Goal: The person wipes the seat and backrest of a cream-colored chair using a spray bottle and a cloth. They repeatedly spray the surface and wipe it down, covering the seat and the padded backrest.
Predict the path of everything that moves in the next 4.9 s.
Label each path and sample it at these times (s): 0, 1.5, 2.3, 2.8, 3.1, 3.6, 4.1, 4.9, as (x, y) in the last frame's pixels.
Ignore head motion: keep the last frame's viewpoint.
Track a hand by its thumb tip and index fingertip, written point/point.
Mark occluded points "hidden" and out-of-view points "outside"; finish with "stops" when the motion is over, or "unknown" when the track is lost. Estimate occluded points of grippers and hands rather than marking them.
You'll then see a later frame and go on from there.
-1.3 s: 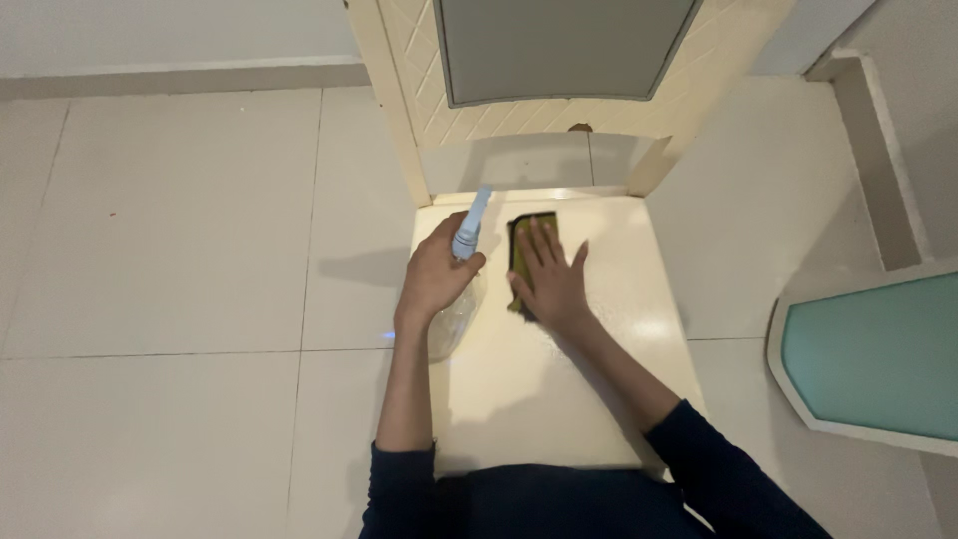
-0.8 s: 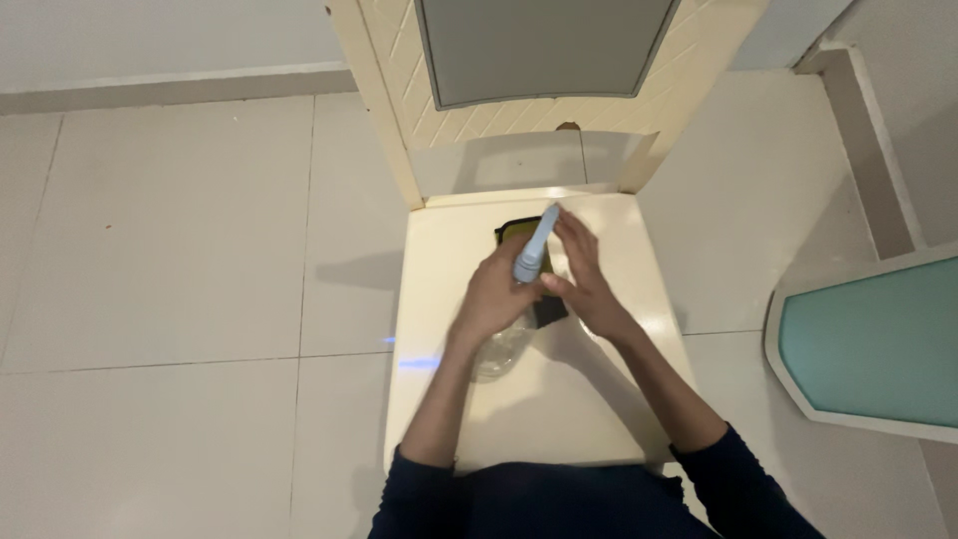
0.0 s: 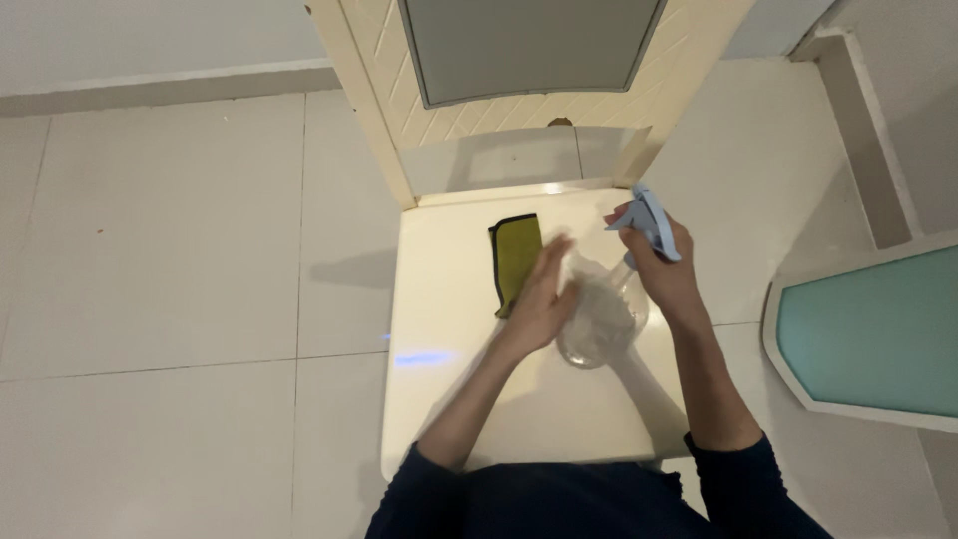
olive green cloth with black edging: (516, 265) (473, 248) (432, 264) (429, 296) (424, 260) (425, 287) (420, 260) (428, 250)
left hand: (577, 282)/(569, 236) (491, 246)/(472, 206) (453, 257)/(428, 223) (454, 291)/(421, 262) (445, 250)/(411, 222) (443, 276)/(404, 252) (429, 247)/(395, 223) (450, 239)/(416, 211)
right hand: (628, 228)/(620, 213) (615, 213)/(614, 209) (591, 220)/(591, 213) stops

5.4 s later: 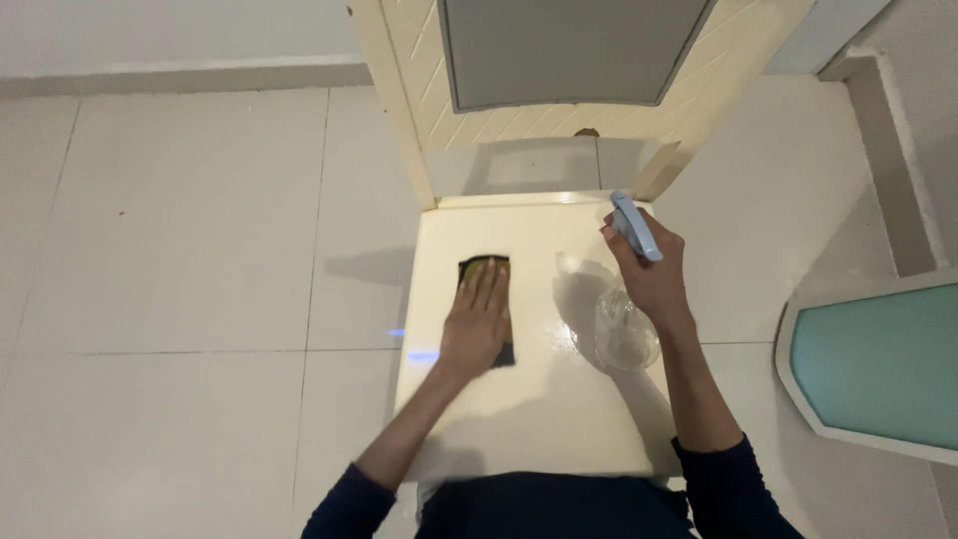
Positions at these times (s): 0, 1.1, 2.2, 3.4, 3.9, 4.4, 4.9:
clear spray bottle with blue trigger head: (632, 290) (676, 296) (706, 310) (677, 272) (654, 266) (634, 258) (635, 260)
olive green cloth with black edging: (485, 310) (498, 250) (567, 238) (606, 227) (484, 231) (463, 229) (467, 228)
left hand: (505, 311)/(499, 271) (519, 249)/(506, 212) (594, 245)/(581, 200) (628, 226)/(621, 188) (510, 223)/(482, 195) (486, 214)/(452, 199) (491, 210)/(455, 197)
right hand: (607, 229)/(609, 222) (660, 238)/(651, 226) (700, 240)/(692, 235) (673, 203)/(670, 201) (639, 199)/(640, 197) (623, 188)/(624, 185) (620, 193)/(622, 190)

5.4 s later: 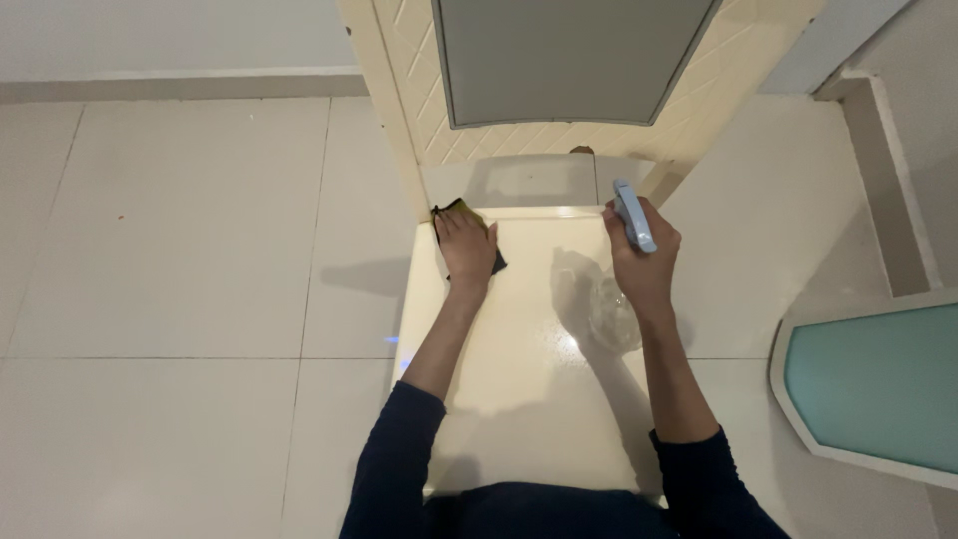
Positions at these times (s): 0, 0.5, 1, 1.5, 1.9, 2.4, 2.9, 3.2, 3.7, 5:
clear spray bottle with blue trigger head: (624, 275) (624, 274) (627, 274) (626, 275) (627, 274) (644, 283) (656, 286) (655, 285) (651, 286) (646, 281)
olive green cloth with black edging: (469, 240) (464, 240) (466, 245) (474, 242) (501, 235) (519, 239) (595, 237) (587, 239) (496, 248) (507, 253)
left hand: (493, 224)/(455, 208) (489, 222)/(452, 203) (485, 232)/(462, 210) (491, 232)/(478, 215) (524, 226)/(516, 202) (536, 233)/(535, 209) (615, 233)/(614, 211) (606, 234)/(605, 212) (519, 238)/(506, 215) (534, 246)/(508, 212)
right hand: (610, 211)/(613, 206) (609, 209)/(611, 208) (612, 210)/(614, 210) (612, 211)/(614, 210) (616, 210)/(618, 210) (638, 215)/(636, 215) (664, 215)/(658, 215) (664, 214)/(660, 213) (651, 218)/(650, 217) (641, 217)/(644, 216)

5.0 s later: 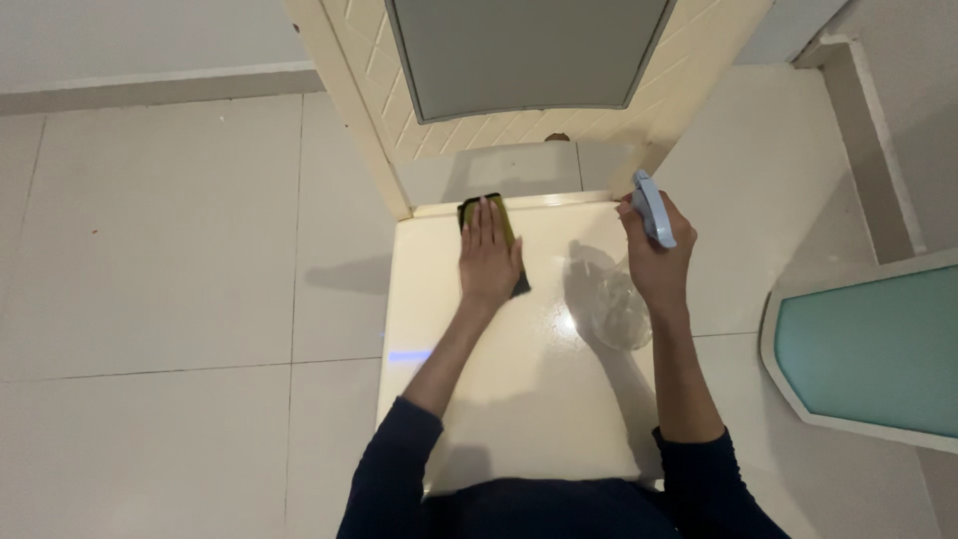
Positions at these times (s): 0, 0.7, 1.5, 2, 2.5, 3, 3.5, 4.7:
clear spray bottle with blue trigger head: (633, 271) (635, 271) (634, 274) (634, 271) (626, 275) (634, 272) (604, 294) (589, 292)
olive green cloth with black edging: (493, 246) (536, 245) (498, 292) (511, 269) (446, 271) (462, 267) (439, 264) (453, 259)
left hand: (519, 237)/(492, 204) (564, 242)/(542, 201) (525, 292)/(511, 248) (545, 271)/(516, 229) (475, 268)/(451, 228) (491, 262)/(460, 228) (465, 264)/(444, 222) (480, 254)/(446, 219)
right hand: (625, 205)/(629, 204) (627, 202)/(628, 195) (623, 207)/(625, 207) (622, 204)/(623, 201) (610, 211)/(613, 209) (620, 206)/(617, 202) (575, 237)/(575, 232) (565, 232)/(567, 229)

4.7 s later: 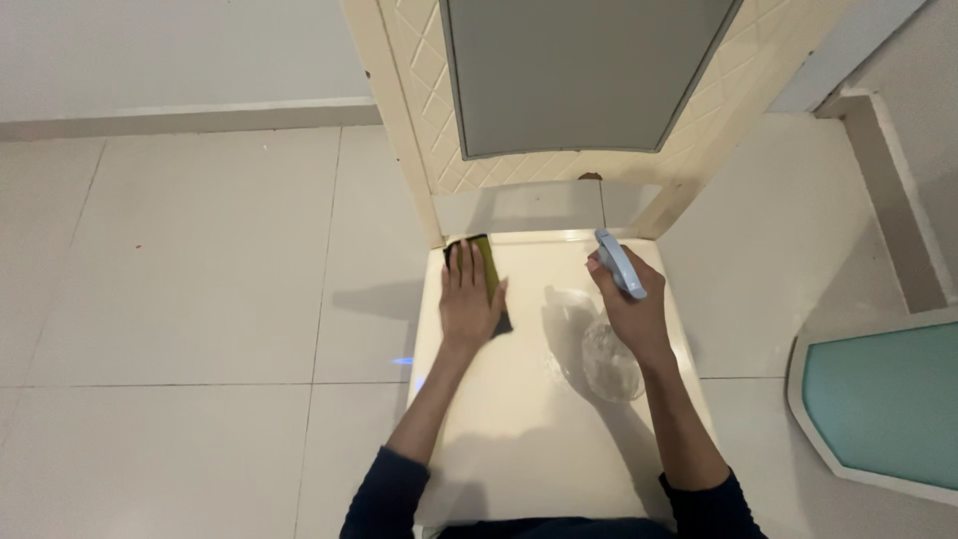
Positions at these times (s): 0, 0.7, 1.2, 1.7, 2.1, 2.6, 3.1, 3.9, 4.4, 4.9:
clear spray bottle with blue trigger head: (615, 323) (615, 322) (617, 323) (617, 321) (614, 322) (634, 322) (653, 324) stops
olive green cloth with black edging: (477, 286) (468, 281) (488, 335) (502, 285) (508, 324) (526, 289) (537, 299) (560, 277) (551, 335) (576, 279)
left hand: (504, 282)/(472, 247) (492, 270)/(461, 238) (520, 329)/(484, 295) (531, 275)/(499, 241) (540, 318)/(507, 281) (557, 286)/(534, 246) (568, 298)/(546, 258) (592, 278)/(575, 237) (586, 340)/(568, 292) (607, 279)/(591, 235)
right hand: (592, 264)/(594, 262) (592, 262)/(594, 260) (595, 262)/(597, 260) (591, 261)/(594, 257) (587, 260)/(590, 258) (613, 259)/(613, 248) (634, 256)/(633, 251) (649, 259)/(644, 257) stops

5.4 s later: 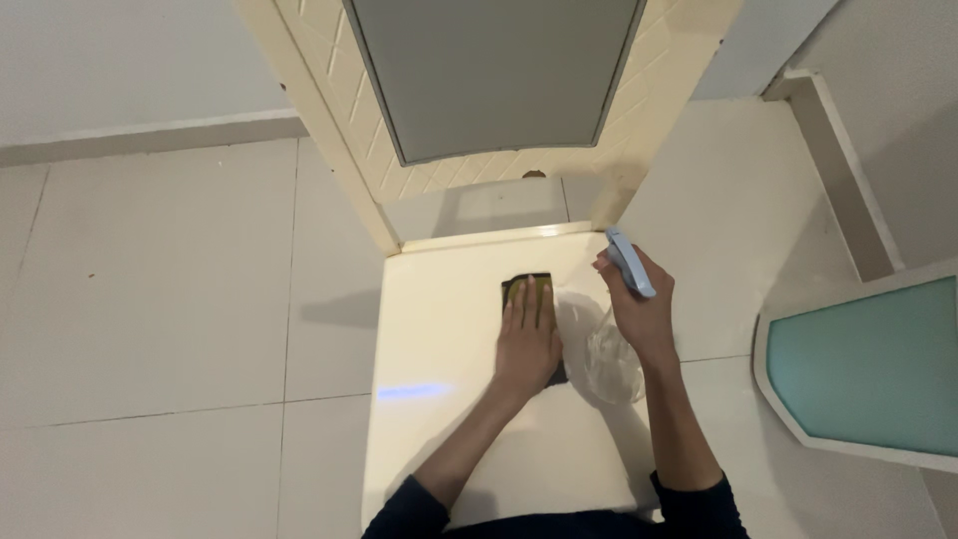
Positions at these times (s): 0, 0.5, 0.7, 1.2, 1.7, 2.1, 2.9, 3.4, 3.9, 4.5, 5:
clear spray bottle with blue trigger head: (621, 325) (618, 323) (620, 326) (607, 323) stops
olive green cloth with black edging: (531, 329) (542, 280) (527, 321) (493, 284) (496, 339) (482, 290) (495, 305) (508, 329) (500, 279) (480, 329) (498, 305)
left hand: (556, 330)/(544, 285) (564, 281)/(550, 239) (553, 322)/(539, 280) (518, 280)/(501, 242) (522, 339)/(508, 295) (504, 292)/(495, 249) (524, 306)/(510, 263) (536, 332)/(519, 290) (527, 272)/(501, 236) (503, 327)/(481, 285) (527, 305)/(502, 266)
right hand: (602, 261)/(603, 260) (600, 261)/(599, 257) (602, 260)/(600, 255) (583, 260)/(583, 256) stops

